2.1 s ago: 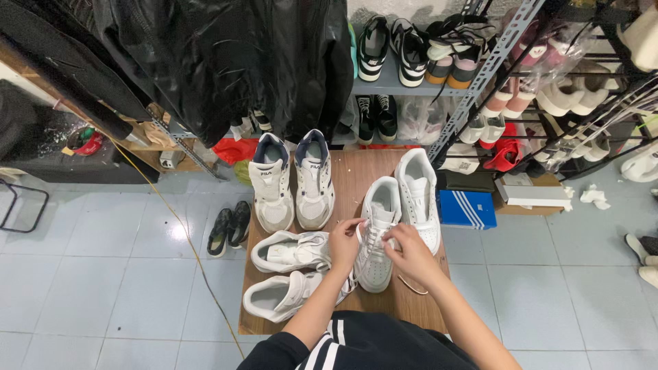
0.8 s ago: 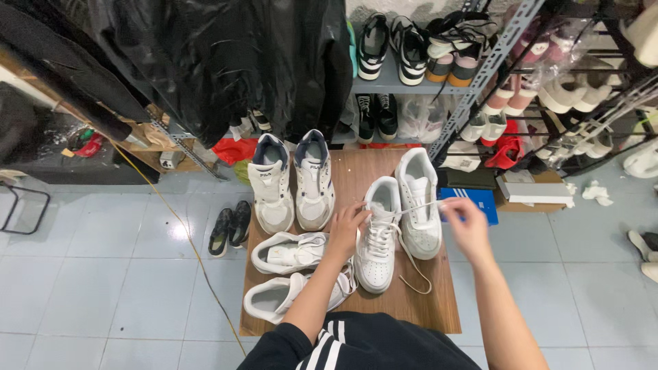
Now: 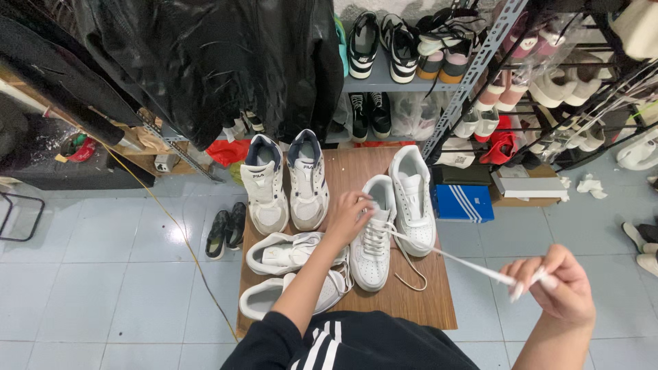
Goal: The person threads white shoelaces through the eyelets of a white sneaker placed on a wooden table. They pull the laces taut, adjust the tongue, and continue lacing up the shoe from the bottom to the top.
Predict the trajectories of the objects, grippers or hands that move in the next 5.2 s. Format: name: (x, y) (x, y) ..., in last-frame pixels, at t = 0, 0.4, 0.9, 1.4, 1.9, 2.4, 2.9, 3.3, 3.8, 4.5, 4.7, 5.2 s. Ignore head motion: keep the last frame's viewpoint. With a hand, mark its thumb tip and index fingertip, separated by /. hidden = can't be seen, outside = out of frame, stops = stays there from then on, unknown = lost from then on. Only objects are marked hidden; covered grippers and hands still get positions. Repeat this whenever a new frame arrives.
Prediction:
white shoelace: (413, 241) (400, 250) (389, 229) (392, 231) (390, 229) (394, 230) (402, 231) (394, 229) (380, 239) (380, 235) (379, 235) (383, 239)
left hand: (374, 214)/(371, 208) (394, 227)/(378, 222) (275, 188)/(272, 194) (354, 239)/(343, 234) (293, 189)/(303, 185) (362, 216)/(367, 209) (395, 222)/(392, 229) (375, 223)/(380, 230) (356, 247)/(356, 252) (369, 258)/(368, 254) (371, 231)/(372, 225) (384, 227)/(386, 224)
right hand: (551, 280)/(548, 275) (507, 305)/(509, 305) (542, 275)/(540, 273) (536, 265)/(531, 264) (512, 273)/(507, 253) (512, 258)/(510, 253) (531, 237)/(518, 243) (494, 229)/(496, 198) (420, 234)/(422, 228) (394, 225)/(404, 218) (392, 224)/(401, 218) (397, 223)/(406, 213)

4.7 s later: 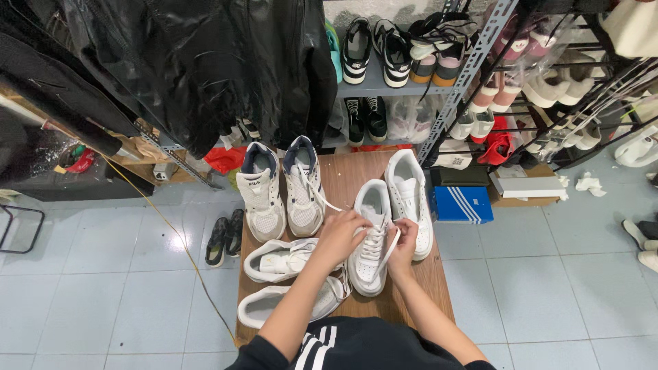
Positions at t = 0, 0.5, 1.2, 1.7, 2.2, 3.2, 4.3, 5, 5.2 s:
white shoelace: (376, 238) (381, 242) (376, 243) (364, 224) (361, 226) (372, 232) (362, 240) stops
left hand: (368, 235)/(369, 228) (382, 230)/(383, 227) (377, 224)/(376, 222) (311, 209)/(307, 207) (285, 221)/(280, 223) (347, 225)/(345, 212) (316, 217)/(317, 204) (349, 231)/(352, 215) (351, 225)/(350, 214)
right hand: (390, 226)/(398, 220) (394, 225)/(404, 215) (386, 226)/(383, 214) (393, 231)/(384, 216) (381, 233)/(384, 216) (404, 276)/(404, 279) (382, 262)/(383, 256) (362, 290)/(356, 274) (358, 293)/(350, 275)

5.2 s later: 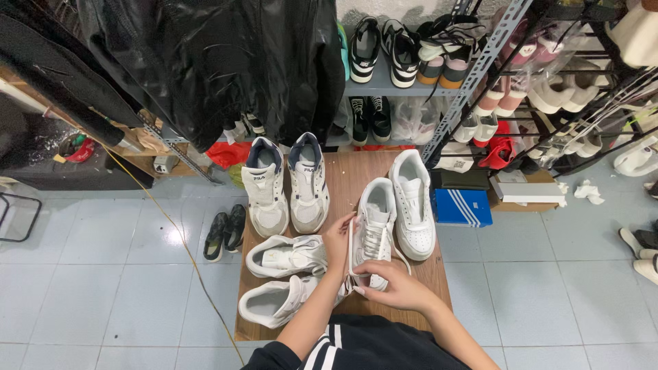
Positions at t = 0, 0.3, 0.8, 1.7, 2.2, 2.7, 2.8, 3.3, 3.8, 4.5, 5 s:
white low-top sneaker: (373, 236) (375, 237) (375, 237) (373, 239) (374, 236) (373, 235) (372, 235) (370, 228) (372, 221) stops
white shoelace: (366, 242) (368, 243) (366, 241) (366, 243) (366, 238) (369, 234) (370, 231) (380, 211) (384, 211) (372, 223) (377, 212)
left hand: (355, 223)/(354, 212) (359, 223)/(359, 219) (361, 225)/(361, 223) (361, 224)/(361, 223) (362, 218)/(363, 207) (361, 215)/(366, 206) (360, 214)/(364, 206) (355, 213)/(361, 202) (361, 203)/(363, 197) (363, 204)/(360, 204) (311, 196)/(310, 195)
right hand: (362, 291)/(354, 273) (357, 293)/(353, 280) (360, 281)/(353, 269) (370, 227)/(369, 221) (372, 224)/(372, 219) (377, 221)/(379, 217) (379, 217)/(383, 213) (477, 184)/(475, 187) (496, 211)/(493, 215) (409, 261)/(411, 241) (456, 233)/(455, 234)

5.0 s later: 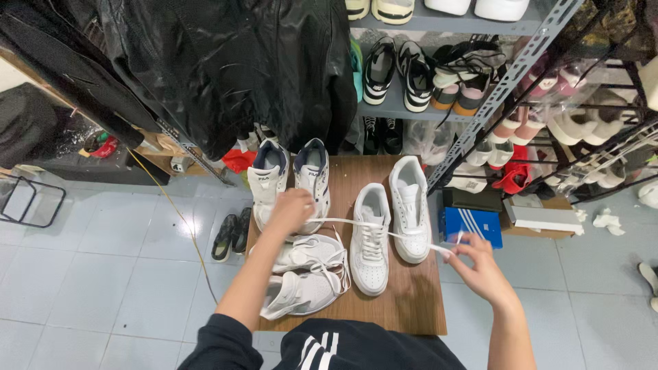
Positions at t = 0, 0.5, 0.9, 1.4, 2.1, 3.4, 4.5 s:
white shoelace: (374, 229) (388, 234) (382, 242) (378, 236) (381, 239) (369, 225) (372, 229)
left hand: (313, 208)/(313, 206) (388, 237)/(392, 233) (381, 256)/(385, 251) (375, 253)/(378, 247) (382, 221)/(384, 217) (342, 194)/(343, 192) (342, 224)/(341, 218)
right hand: (449, 256)/(448, 258) (479, 236)/(460, 234) (437, 238)/(441, 224) (405, 227)/(407, 226) (393, 220)/(398, 215) (392, 224)/(386, 209) (405, 270)/(400, 269)

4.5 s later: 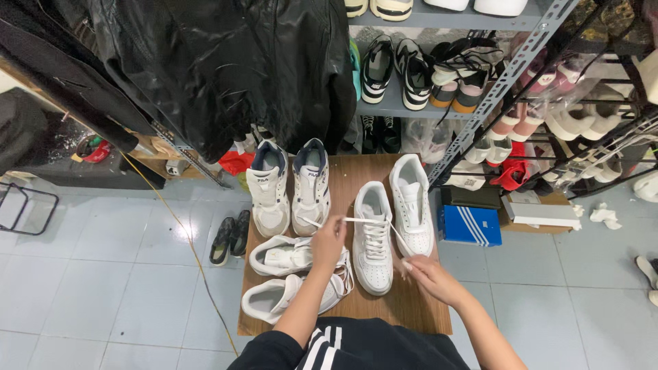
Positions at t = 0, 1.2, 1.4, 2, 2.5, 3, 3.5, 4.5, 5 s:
left hand: (344, 225)/(342, 219) (348, 223)/(349, 214) (350, 222)/(351, 217) (356, 224)/(355, 221) (357, 223)/(356, 219) (361, 219)/(359, 212) (359, 223)/(362, 214) (366, 210)/(363, 210) (366, 212)/(364, 211)
right hand: (408, 270)/(402, 269) (365, 272)/(368, 260) (362, 276)/(366, 263) (361, 282)/(364, 269) (375, 221)/(369, 213) (369, 222)/(367, 214) (377, 216)/(378, 213) (374, 206)/(375, 197) (384, 231)/(384, 228)

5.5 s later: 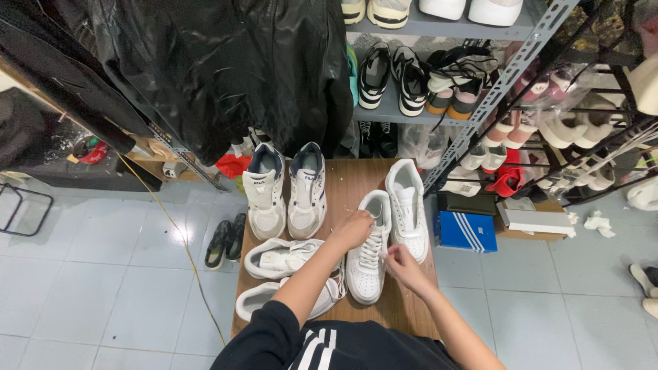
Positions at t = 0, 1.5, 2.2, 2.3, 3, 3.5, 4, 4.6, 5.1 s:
white low-top sneaker: (368, 248) (366, 251) (367, 254) (367, 255) (366, 253) (359, 240) (373, 241) (370, 218) (352, 199)
white shoelace: (371, 247) (369, 253) (368, 255) (368, 254) (368, 254) (360, 239) (374, 237) (370, 213) (351, 195)
white shoelace: (336, 282) (336, 282) (336, 282) (336, 282) (336, 282) (336, 282) (331, 266) (346, 279) (351, 269)
left hand: (368, 227)/(370, 225) (370, 240)/(370, 233) (365, 235)/(364, 233) (366, 236)/(364, 232) (366, 226)/(365, 223) (356, 213)/(355, 213) (339, 261)/(331, 238) (343, 264)/(342, 265) (334, 250)/(338, 249)
right hand: (383, 255)/(386, 253) (371, 228)/(369, 228) (382, 233)/(380, 230) (379, 232)/(377, 228) (378, 233)/(374, 233) (367, 267)/(373, 251) (376, 266)/(375, 258) (377, 243)/(376, 235) (358, 221)/(360, 216)

